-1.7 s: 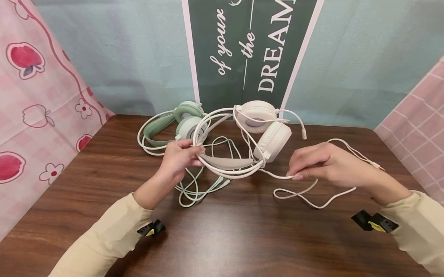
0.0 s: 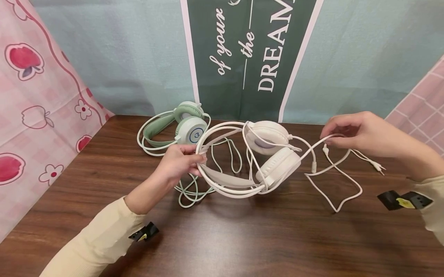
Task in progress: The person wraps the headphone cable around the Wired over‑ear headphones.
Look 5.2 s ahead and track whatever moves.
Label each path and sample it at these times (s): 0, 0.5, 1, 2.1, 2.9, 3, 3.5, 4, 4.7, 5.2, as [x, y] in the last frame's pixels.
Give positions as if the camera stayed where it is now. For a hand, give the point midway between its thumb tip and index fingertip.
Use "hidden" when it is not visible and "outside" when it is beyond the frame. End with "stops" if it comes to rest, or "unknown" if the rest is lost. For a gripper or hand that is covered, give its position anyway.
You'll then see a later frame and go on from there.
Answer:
white over-ear headphones with cable: [254, 158] [252, 162] [246, 154] [251, 140] [254, 159] [253, 159] [259, 170] [262, 181] [259, 181] [268, 190]
left hand: [209, 155] [206, 157] [199, 155] [212, 147] [211, 156] [209, 156] [214, 163] [215, 169] [212, 170] [219, 176]
right hand: [333, 142] [342, 134] [351, 141] [314, 176] [329, 152] [329, 152] [323, 147] [329, 139] [327, 135] [316, 134]

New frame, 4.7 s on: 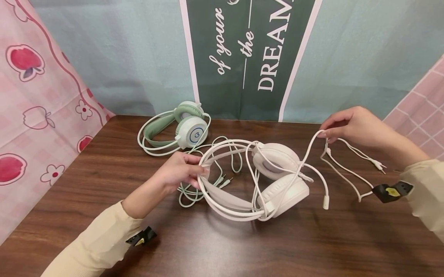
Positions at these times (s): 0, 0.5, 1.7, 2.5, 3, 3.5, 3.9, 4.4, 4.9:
white over-ear headphones with cable: [259, 180] [268, 189] [286, 200] [287, 191] [286, 178] [263, 153] [246, 137] [232, 129] [226, 124]
left hand: [211, 170] [218, 175] [232, 179] [232, 176] [226, 172] [210, 159] [195, 150] [186, 146] [184, 145]
right hand: [327, 134] [315, 134] [296, 146] [297, 158] unknown

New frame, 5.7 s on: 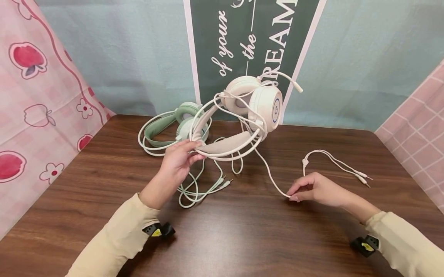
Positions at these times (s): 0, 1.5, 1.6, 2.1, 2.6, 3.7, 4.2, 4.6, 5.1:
white over-ear headphones with cable: [241, 119] [246, 137] [247, 139] [250, 148] [247, 153] [256, 172] [265, 178] [272, 183] [279, 191]
left hand: [204, 141] [207, 147] [207, 148] [207, 152] [203, 153] [210, 165] [218, 168] [224, 170] [230, 175]
right hand: [297, 200] [329, 168] [332, 163] [338, 157] [344, 156] [334, 134] [318, 130] [304, 132] [297, 144]

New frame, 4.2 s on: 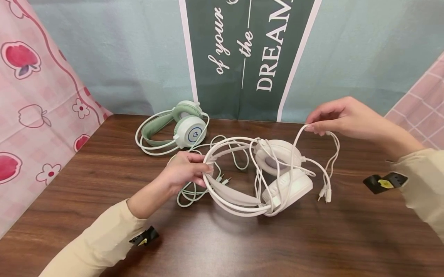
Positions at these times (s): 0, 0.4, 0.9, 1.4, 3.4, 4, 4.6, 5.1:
white over-ear headphones with cable: [263, 176] [269, 181] [277, 190] [281, 195] [271, 136] [256, 128] [257, 133] [263, 138]
left hand: [216, 167] [222, 169] [227, 174] [231, 174] [209, 149] [208, 143] [218, 145] [226, 148]
right hand: [315, 127] [302, 129] [294, 142] [295, 153] unknown

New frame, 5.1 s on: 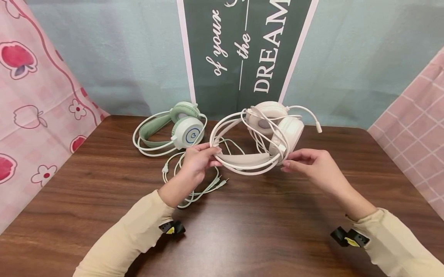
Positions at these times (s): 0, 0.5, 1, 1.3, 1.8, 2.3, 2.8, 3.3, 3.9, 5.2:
white over-ear headphones with cable: [261, 138] [263, 148] [263, 153] [263, 152] [263, 152] [263, 149] [267, 147] [267, 149] [266, 149] [315, 135]
left hand: [224, 148] [229, 158] [231, 159] [232, 159] [232, 156] [228, 153] [229, 157] [238, 158] [238, 162] [217, 155]
right hand: [290, 164] [289, 173] [289, 176] [290, 172] [284, 170] [289, 164] [302, 158] [300, 156] [296, 165] [335, 150]

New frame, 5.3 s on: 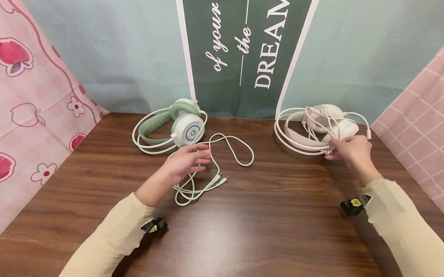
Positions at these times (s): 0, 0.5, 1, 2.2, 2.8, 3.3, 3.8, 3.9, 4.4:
green over-ear headphones with cable: [171, 126] [171, 126] [171, 126] [171, 126] [171, 126] [170, 125] [173, 128] [174, 130] [187, 136]
left hand: [212, 151] [186, 148] [177, 147] [149, 134] [136, 131] [140, 139] [144, 149] [145, 150] [155, 156]
right hand: [338, 145] [339, 144] [340, 145] [288, 172] [262, 182] [254, 189] [258, 185] [261, 182] [269, 170]

